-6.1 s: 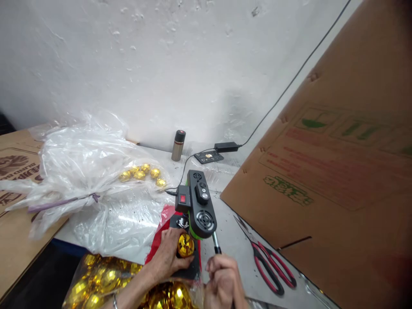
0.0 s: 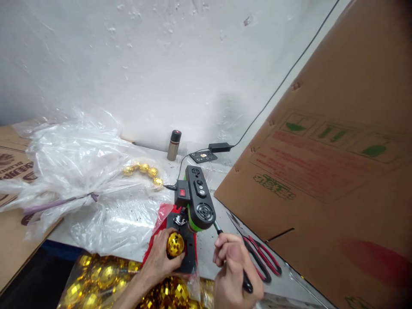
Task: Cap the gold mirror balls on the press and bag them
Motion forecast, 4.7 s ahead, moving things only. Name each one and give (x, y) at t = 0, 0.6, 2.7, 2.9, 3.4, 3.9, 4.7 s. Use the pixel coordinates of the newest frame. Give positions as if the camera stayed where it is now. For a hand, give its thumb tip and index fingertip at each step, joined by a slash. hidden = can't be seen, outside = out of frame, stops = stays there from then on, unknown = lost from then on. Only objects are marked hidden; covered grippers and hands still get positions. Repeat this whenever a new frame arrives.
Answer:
gold mirror ball: (175, 245) (124, 217) hidden hidden hidden hidden hidden
gold mirror ball: hidden hidden (141, 228) (141, 227) (140, 236) (170, 239) (181, 241)
large clear plastic bag: (89, 170) (88, 169) (90, 177) (87, 179) (91, 175) stops
left hand: (178, 253)/(175, 232) (129, 219)/(125, 207) unknown
right hand: (231, 246)/(221, 253) (124, 178)/(135, 157) (140, 173)/(139, 164) (143, 183)/(142, 170) (147, 287)/(135, 285) (208, 281)/(197, 278) (230, 261)/(237, 239)

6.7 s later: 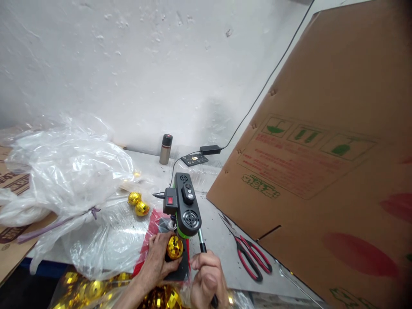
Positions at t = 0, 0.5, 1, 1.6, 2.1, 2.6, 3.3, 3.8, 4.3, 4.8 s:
gold mirror ball: (142, 209) (142, 209) (142, 209) (142, 209) (143, 213) (165, 251) (173, 246) stops
black-handled press lever: (207, 268) (203, 265) (218, 260) (212, 265) (214, 262) (219, 259) (220, 259) (209, 266) stops
left hand: (175, 257)/(175, 237) (175, 256)/(175, 237) (173, 266)/(171, 241) (152, 254)/(152, 237) (151, 216)/(146, 209) (168, 248)/(164, 238) (175, 254)/(173, 236) (175, 257)/(173, 240) stops
right hand: (211, 276)/(194, 278) (205, 276)/(192, 280) (215, 250)/(203, 267) (214, 254)/(201, 272) (211, 255)/(205, 274) (215, 246)/(208, 265) (214, 245)/(208, 263) (209, 269)/(198, 280) (211, 272)/(197, 280) (211, 275)/(197, 283)

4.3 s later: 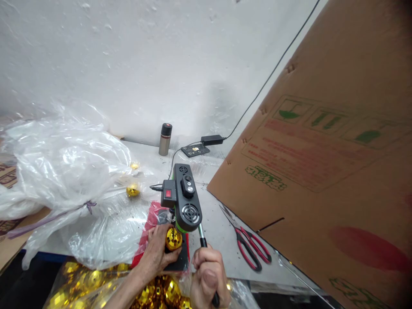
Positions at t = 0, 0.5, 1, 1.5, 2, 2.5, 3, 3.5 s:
gold mirror ball: (174, 239) (174, 239) (174, 238) (163, 258) hidden hidden hidden hidden
gold mirror ball: (133, 191) (133, 191) (133, 191) (133, 191) (133, 191) (134, 191) (161, 239) (168, 235)
black-handled press lever: (208, 263) (207, 262) (205, 259) (217, 262) (211, 263) (215, 262) stops
left hand: (174, 247)/(173, 232) (174, 248)/(173, 233) (175, 249)/(174, 229) (166, 272)/(166, 243) (139, 294)/(148, 268) (140, 193)/(136, 191) (164, 237)/(161, 226) (171, 242)/(168, 223)
right hand: (211, 270)/(196, 277) (211, 272)/(196, 278) (207, 272)/(191, 277) (215, 248)/(202, 261) (213, 253)/(203, 278) unknown

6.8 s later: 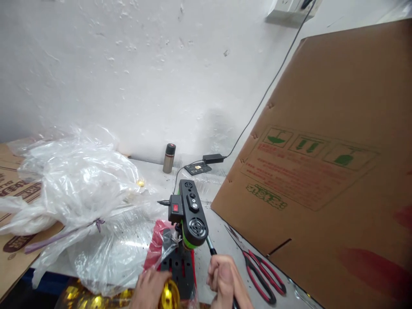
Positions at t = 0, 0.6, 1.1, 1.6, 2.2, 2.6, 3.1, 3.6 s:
gold mirror ball: hidden hidden (133, 220) (137, 247) (168, 259) (175, 257) (179, 262) (179, 263)

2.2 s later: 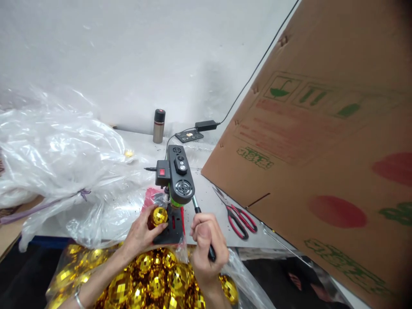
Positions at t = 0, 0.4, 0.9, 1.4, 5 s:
gold mirror ball: (159, 217) (166, 215) (170, 218) stops
left hand: (163, 222)/(158, 207) (168, 222)/(166, 205) (172, 225)/(170, 210) stops
right hand: (200, 226)/(192, 241) (200, 227)/(193, 242) (201, 227)/(194, 242) (202, 235)/(189, 244) (199, 236)/(188, 243)

